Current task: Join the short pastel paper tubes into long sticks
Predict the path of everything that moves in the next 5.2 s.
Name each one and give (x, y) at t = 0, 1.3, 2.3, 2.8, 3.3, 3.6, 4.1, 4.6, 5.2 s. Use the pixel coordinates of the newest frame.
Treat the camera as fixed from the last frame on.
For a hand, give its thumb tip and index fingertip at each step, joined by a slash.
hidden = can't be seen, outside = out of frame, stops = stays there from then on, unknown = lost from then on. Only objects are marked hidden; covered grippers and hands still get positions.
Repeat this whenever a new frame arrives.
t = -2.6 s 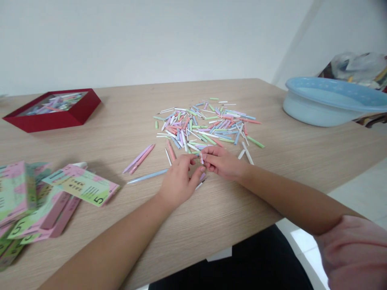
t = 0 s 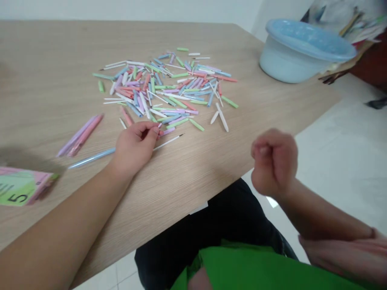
small lilac pen tip: (160, 126) (165, 129) (159, 126) (165, 131) (166, 132) (166, 132) (165, 131) (166, 132) (156, 128)
left hand: (158, 128)/(161, 130) (163, 132)/(166, 132) (158, 129)/(161, 127) (162, 133)/(165, 131) (162, 134)/(166, 132) (162, 134)/(166, 133) (162, 132)/(164, 132) (164, 134)/(168, 135) (160, 130)/(158, 131)

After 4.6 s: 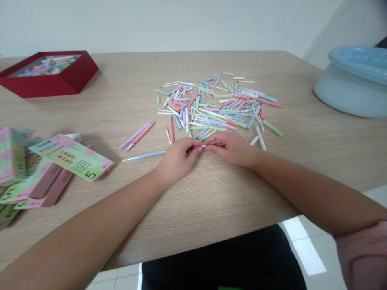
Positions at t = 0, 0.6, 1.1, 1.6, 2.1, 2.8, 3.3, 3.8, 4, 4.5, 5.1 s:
small lilac pen tip: (203, 147) (197, 142) (203, 145) (197, 141) (193, 138) (201, 143) (201, 143) (203, 144) (206, 147) (206, 147) (211, 139)
left hand: (201, 148)/(204, 149) (201, 145)/(198, 145) (205, 144)/(198, 145) (200, 139)/(192, 141) (198, 140)/(194, 138) (201, 145)/(200, 145) (201, 145)/(200, 146) (201, 146)/(201, 146) (205, 149)/(203, 147) (207, 148)/(202, 148) (195, 146)/(195, 144)
right hand: (207, 149)/(202, 147) (206, 150)/(203, 148) (206, 150)/(204, 147) (207, 147)/(205, 142) (205, 158)/(204, 154) (207, 146)/(203, 144) (207, 146)/(203, 145) (208, 147)/(203, 145) (206, 149)/(201, 149) (206, 152)/(200, 149) (207, 145)/(207, 143)

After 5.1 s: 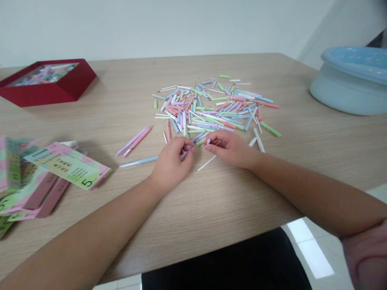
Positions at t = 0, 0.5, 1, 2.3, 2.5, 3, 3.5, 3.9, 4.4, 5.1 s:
slim lilac tube: (186, 153) (186, 153) (188, 149) (192, 147) (194, 147) (198, 148) stops
small lilac pen tip: (209, 142) (209, 137) (210, 138) (214, 132) (214, 131) (213, 134) (230, 111) (227, 115) (224, 119) (217, 124)
left hand: (193, 150)/(193, 148) (187, 150)/(191, 145) (190, 152)/(186, 153) (193, 150)/(191, 148) (194, 151)/(195, 148) (171, 139)/(179, 137) (186, 153)/(189, 151) (189, 156)/(195, 151) stops
right hand: (206, 149)/(206, 147) (207, 146)/(206, 134) (207, 146)/(209, 136) (209, 137)/(213, 129) (208, 138)/(213, 130) (208, 140)/(213, 132) (226, 114)/(232, 109) (229, 114)/(226, 109) (226, 121)/(223, 115) (214, 129)/(213, 124)

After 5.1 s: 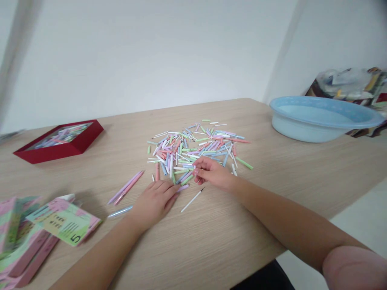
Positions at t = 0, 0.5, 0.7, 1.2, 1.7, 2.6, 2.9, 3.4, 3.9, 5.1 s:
thin white pen refill: (192, 200) (192, 200) (192, 200) (192, 200) (192, 200) (192, 200) (192, 200) (192, 200) (222, 246) (254, 174)
lilac pen barrel tube: hidden hidden hidden hidden hidden (181, 185) (182, 189) (182, 189) (178, 187) (181, 197)
small lilac pen tip: (195, 168) (189, 174) (189, 175) hidden hidden (189, 180) (190, 179) (189, 182) hidden hidden
left hand: (176, 197)/(181, 190) (175, 196)/(179, 188) (177, 179)/(179, 173) (212, 144)/(210, 147) (215, 141)/(213, 141) (176, 189)/(180, 196) (178, 191)/(180, 200) (177, 192)/(180, 200) (174, 189)/(176, 199) (186, 200)/(181, 206)
right hand: (191, 173)/(193, 167) (187, 178)/(188, 172) (189, 180)/(188, 175) (190, 184)/(188, 180) (191, 184)/(189, 181) (186, 183)/(192, 177) (188, 182)/(195, 176) (186, 187)/(191, 180) (234, 250)/(218, 239) (246, 178)/(249, 178)

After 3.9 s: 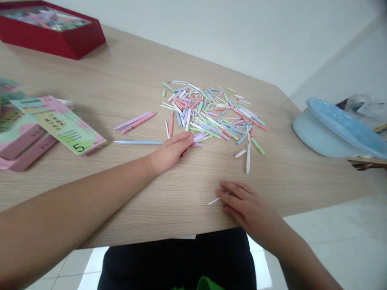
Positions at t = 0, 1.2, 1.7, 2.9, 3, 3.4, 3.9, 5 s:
thin white pen refill: (218, 199) (272, 155) (244, 165) (229, 171) (226, 166) (223, 157) (239, 156) (231, 157)
lilac pen barrel tube: (198, 138) (197, 149) (201, 159) (200, 155) (203, 155) hidden hidden hidden
left hand: (194, 138)/(192, 149) (204, 153)/(193, 157) (203, 163)/(197, 155) (200, 158)/(201, 151) (204, 162)/(206, 154) (211, 171)/(213, 170) (207, 161)/(207, 162) (207, 157)/(207, 161)
right hand: (233, 205)/(221, 193) (265, 155)/(266, 157) (246, 168)/(245, 173) (235, 172)/(236, 177) (225, 169)/(228, 174) (211, 169)/(215, 171) (237, 149)/(231, 155) (225, 158)/(231, 157)

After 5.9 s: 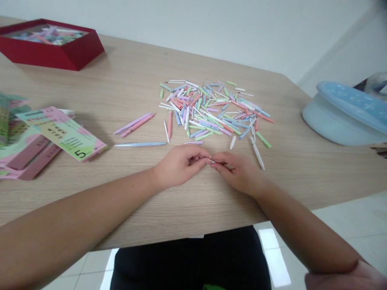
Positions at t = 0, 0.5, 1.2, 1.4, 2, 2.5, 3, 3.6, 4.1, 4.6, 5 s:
thin white pen refill: (221, 164) (223, 167) (221, 161) (226, 155) (235, 143) (232, 146) (225, 152) (215, 157) (212, 167) (201, 157) (197, 151)
lilac pen barrel tube: hidden hidden (203, 156) (207, 155) (211, 153) (211, 154) (209, 154) (201, 160) (200, 167) (194, 159) (190, 155)
left hand: (209, 160)/(210, 162) (211, 161)/(210, 164) (202, 159)/(197, 159) (205, 157)/(203, 156) (207, 155)/(208, 159) (208, 155)/(206, 161) (206, 153)/(203, 163) (211, 163)/(207, 168) (213, 170)/(199, 176) (190, 151)/(190, 170) (186, 144)/(188, 167)
right hand: (212, 167)/(206, 163) (209, 167)/(202, 157) (219, 151)/(220, 148) (230, 143)/(232, 142) (252, 138)/(256, 137) (244, 143)/(247, 140) (227, 154)/(229, 151) (223, 161)/(223, 156) (213, 172)/(211, 168) (207, 155)/(199, 147) (199, 152)/(198, 155)

